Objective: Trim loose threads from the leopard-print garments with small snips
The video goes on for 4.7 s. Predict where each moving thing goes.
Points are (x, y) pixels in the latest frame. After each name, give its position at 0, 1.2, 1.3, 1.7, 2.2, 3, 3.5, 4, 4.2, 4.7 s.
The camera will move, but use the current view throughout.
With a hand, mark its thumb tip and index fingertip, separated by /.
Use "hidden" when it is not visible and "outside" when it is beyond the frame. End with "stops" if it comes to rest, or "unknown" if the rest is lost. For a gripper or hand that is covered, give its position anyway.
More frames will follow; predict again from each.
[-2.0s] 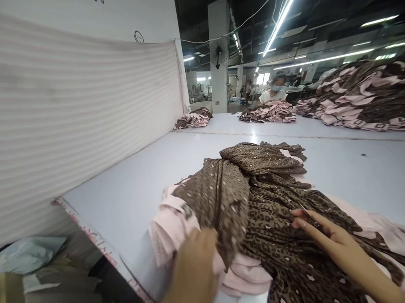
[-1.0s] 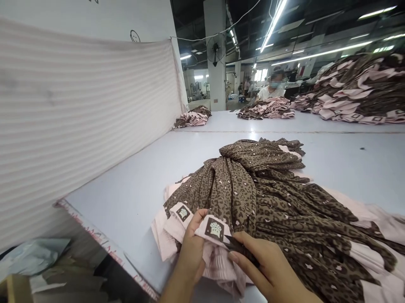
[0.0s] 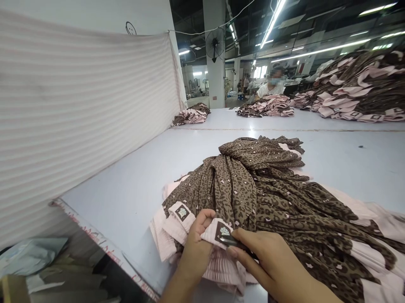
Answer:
small black thread snips: (235, 243) (250, 207) (247, 206) (268, 211) (250, 247) (241, 249) (244, 255) stops
leopard-print pants with pink waistband: (232, 200) (236, 193) (234, 190) (237, 187) (239, 191) stops
left hand: (225, 229)/(219, 218) (217, 245)/(223, 227) (227, 274)/(240, 244) (226, 237)/(223, 234) (233, 245)/(228, 237) (225, 244)/(223, 234) (226, 244)/(223, 234) (217, 231)/(217, 227) (219, 238)/(218, 229) (226, 245)/(221, 232)
right hand: (230, 247)/(238, 257) (239, 208)/(242, 212) (237, 207)/(239, 211) (256, 207)/(257, 209) (242, 248)/(241, 253) (242, 249)/(253, 276) (245, 253)/(255, 288) (242, 261)/(251, 276) (245, 259)/(251, 273) (247, 257)/(244, 257)

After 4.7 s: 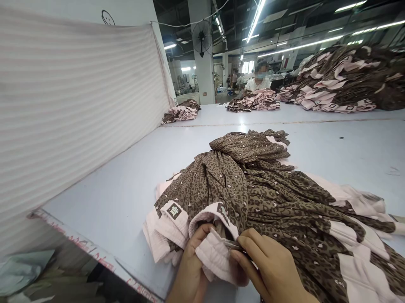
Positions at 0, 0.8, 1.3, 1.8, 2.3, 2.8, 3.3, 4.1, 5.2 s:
small black thread snips: (235, 247) (234, 261) (237, 258) (236, 255) (246, 265) (249, 276) (242, 275) (239, 273) (236, 276)
left hand: (216, 240)/(212, 227) (224, 247)/(217, 236) (228, 250)/(220, 244) (219, 243)/(215, 242) (225, 243)/(220, 245) (227, 242)/(222, 245) (222, 238)/(219, 240) (220, 243)/(224, 247) (225, 250)/(220, 250)
right hand: (237, 249)/(235, 249) (233, 264)/(231, 264) (236, 261)/(237, 272) (235, 259)/(241, 276) (233, 265)/(238, 282) (226, 276)/(230, 277) (241, 285)/(236, 280) (235, 279)/(232, 274) (232, 280)/(230, 282)

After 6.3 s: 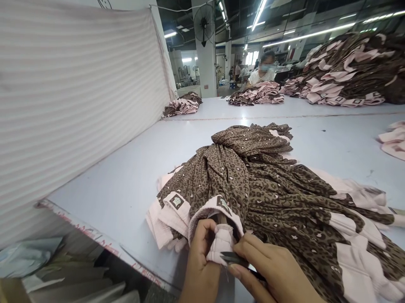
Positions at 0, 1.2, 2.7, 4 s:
small black thread snips: (238, 260) (253, 273) (239, 236) (247, 228)
left hand: (228, 240)/(222, 237) (218, 227)/(215, 223) (219, 211)/(226, 221) (222, 215)/(224, 236)
right hand: (236, 263)/(232, 262) (227, 295)/(230, 272) (235, 237)/(241, 244) (239, 227)/(239, 233)

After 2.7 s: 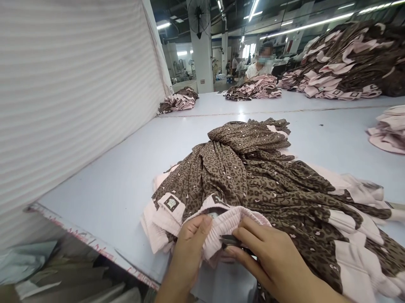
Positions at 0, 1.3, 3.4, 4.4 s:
small black thread snips: (235, 242) (244, 235) (255, 199) (233, 231)
leopard-print pants with pink waistband: (225, 181) (224, 179) (249, 138) (249, 138)
leopard-print pants with pink waistband: (181, 177) (181, 177) (206, 191) (210, 183)
left hand: (214, 216)/(222, 226) (217, 220)/(220, 242) (188, 225)/(190, 237) (203, 214)/(210, 205)
right hand: (232, 244)/(238, 251) (235, 234)/(236, 240) (244, 209)/(240, 203) (226, 231)/(228, 241)

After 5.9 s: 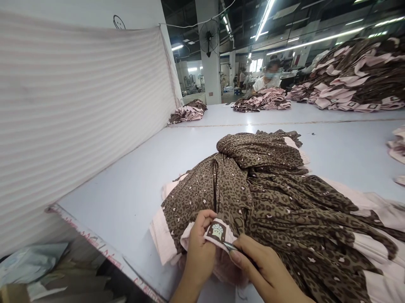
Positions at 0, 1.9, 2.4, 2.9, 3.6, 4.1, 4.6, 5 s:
small black thread snips: (238, 251) hidden hidden hidden (287, 219) (254, 250) (255, 249) (252, 230)
leopard-print pants with pink waistband: (223, 194) (230, 188) (227, 185) (230, 193) (229, 183) (230, 184) stops
left hand: (220, 228)/(218, 220) (226, 207)/(229, 224) (224, 210)/(226, 227) (201, 218)/(208, 211) (216, 236)/(219, 224) (220, 237)/(221, 226) unknown

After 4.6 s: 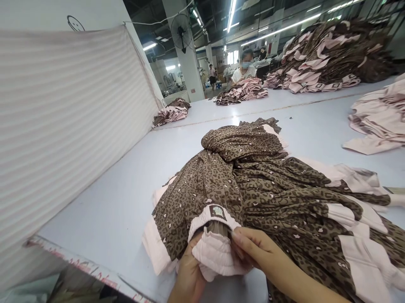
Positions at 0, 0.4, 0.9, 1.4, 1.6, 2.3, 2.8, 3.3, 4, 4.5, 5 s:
small black thread snips: (240, 243) (235, 226) (280, 295) (237, 253) (237, 253) (254, 258) (258, 269) (237, 264) (242, 264) (231, 259) (244, 278)
right hand: (232, 233)/(244, 255) (223, 230)/(233, 240) (262, 299)/(258, 288) (233, 259)/(229, 254) (235, 256)/(231, 256) (243, 270)/(238, 259) (241, 274)/(242, 279) (232, 268)/(231, 270) (240, 270)/(242, 279) (230, 261)/(241, 278) (239, 278)/(229, 279)

